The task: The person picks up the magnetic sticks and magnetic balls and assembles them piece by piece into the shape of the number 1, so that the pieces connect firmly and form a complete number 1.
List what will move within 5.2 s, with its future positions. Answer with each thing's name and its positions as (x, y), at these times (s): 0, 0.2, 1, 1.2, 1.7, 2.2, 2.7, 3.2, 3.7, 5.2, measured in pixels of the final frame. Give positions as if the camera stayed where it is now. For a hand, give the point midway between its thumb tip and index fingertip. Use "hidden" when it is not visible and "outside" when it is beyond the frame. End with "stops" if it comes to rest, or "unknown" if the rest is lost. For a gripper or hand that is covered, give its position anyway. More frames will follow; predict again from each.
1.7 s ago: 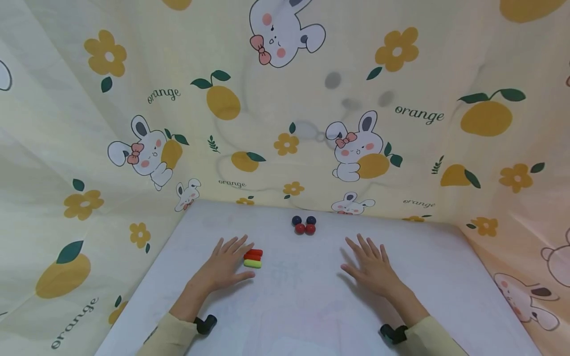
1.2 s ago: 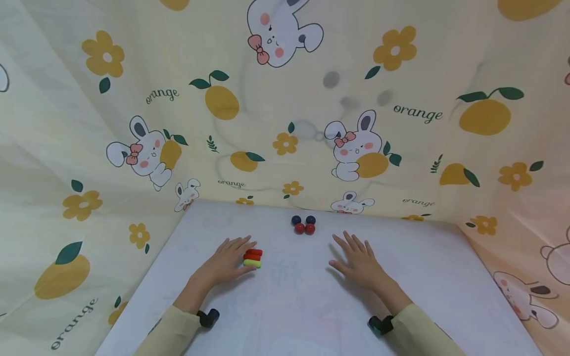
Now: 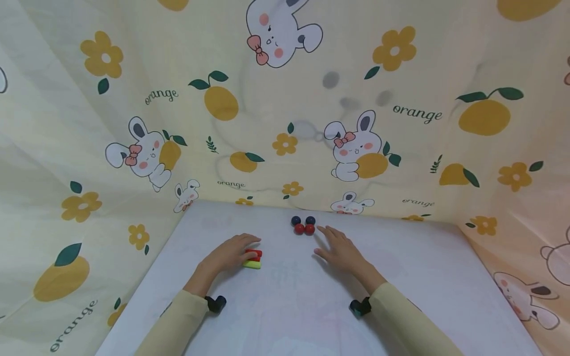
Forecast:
red magnetic stick: (256, 252) (256, 252) (256, 252) (257, 252) (258, 251) (262, 250) (268, 248) (279, 250) (290, 254) (311, 265)
red magnetic ball: (309, 229) (309, 229) (309, 229) (309, 229) (309, 229) (311, 230) (312, 231) (315, 233) (320, 239) (319, 250)
left hand: (264, 249) (263, 249) (262, 250) (262, 252) (262, 252) (267, 251) (274, 249) (284, 252) (295, 257) (316, 265)

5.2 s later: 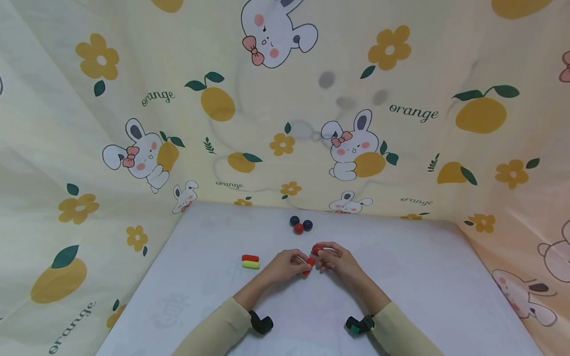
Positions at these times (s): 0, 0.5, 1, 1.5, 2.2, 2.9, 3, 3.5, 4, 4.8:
red magnetic stick: (309, 265) (310, 265) (312, 264) (315, 261) stops
left hand: (315, 264) (317, 263) (318, 261) (319, 258) (310, 251) (302, 233) (303, 231) (305, 228) (304, 229) (303, 233)

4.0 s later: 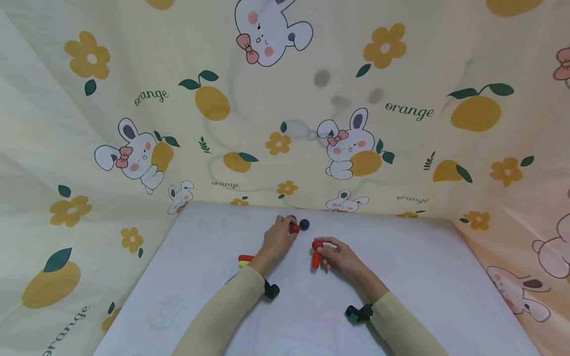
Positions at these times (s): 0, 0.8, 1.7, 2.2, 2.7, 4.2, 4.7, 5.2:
red magnetic ball: (294, 228) (294, 231) (299, 243) (299, 251) (299, 260) (310, 271) (312, 272) (315, 272)
left hand: (301, 229) (300, 232) (305, 243) (306, 251) (306, 260) (315, 273) stops

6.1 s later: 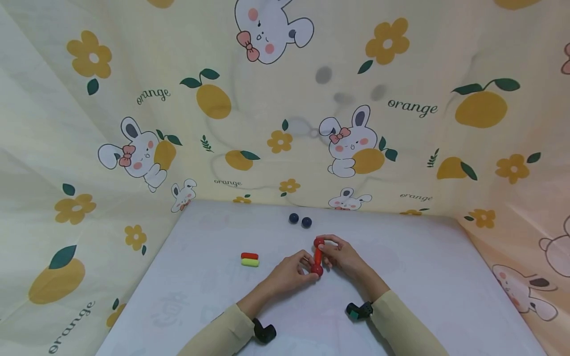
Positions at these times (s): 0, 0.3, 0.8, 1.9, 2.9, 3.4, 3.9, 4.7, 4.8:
red magnetic stick: (318, 256) (317, 257) (316, 257) (314, 251) (314, 249) (313, 248) (313, 247) stops
red magnetic ball: (317, 270) (317, 270) (315, 267) (313, 261) (313, 258) (313, 257) stops
left hand: (321, 270) (321, 271) (319, 267) (317, 261) (317, 259) (317, 258) (315, 257) (298, 256) (294, 256)
right hand: (323, 241) (322, 242) (322, 242) (323, 254) (321, 257) (320, 258) (318, 256) (320, 251) (321, 250)

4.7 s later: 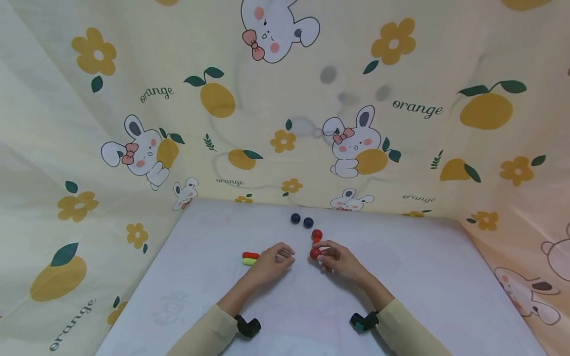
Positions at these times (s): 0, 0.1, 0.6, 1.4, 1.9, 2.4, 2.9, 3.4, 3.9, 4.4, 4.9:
red magnetic stick: (250, 255) (250, 255) (250, 255) (250, 255) (250, 255) (253, 256) (254, 254) (256, 250) (267, 250) (280, 254) (291, 263)
left hand: (300, 257) (296, 256) (276, 250) (260, 248) (259, 250) (259, 254) (259, 255) (262, 251) (274, 249) (287, 256) (297, 263)

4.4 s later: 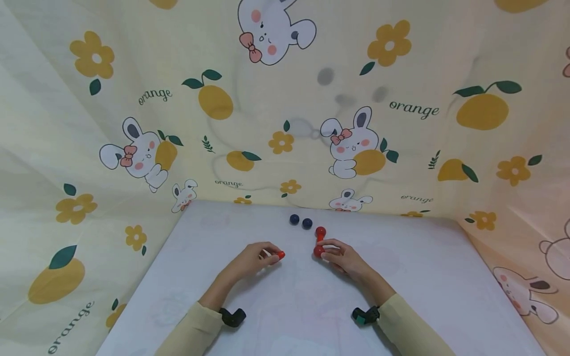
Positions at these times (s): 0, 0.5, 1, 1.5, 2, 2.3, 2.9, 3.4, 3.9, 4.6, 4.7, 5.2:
red magnetic stick: (279, 255) (289, 264) (297, 268) (304, 269) (311, 268) (314, 267) stops
left hand: (286, 257) (296, 263) (304, 266) (311, 266) (318, 264) stops

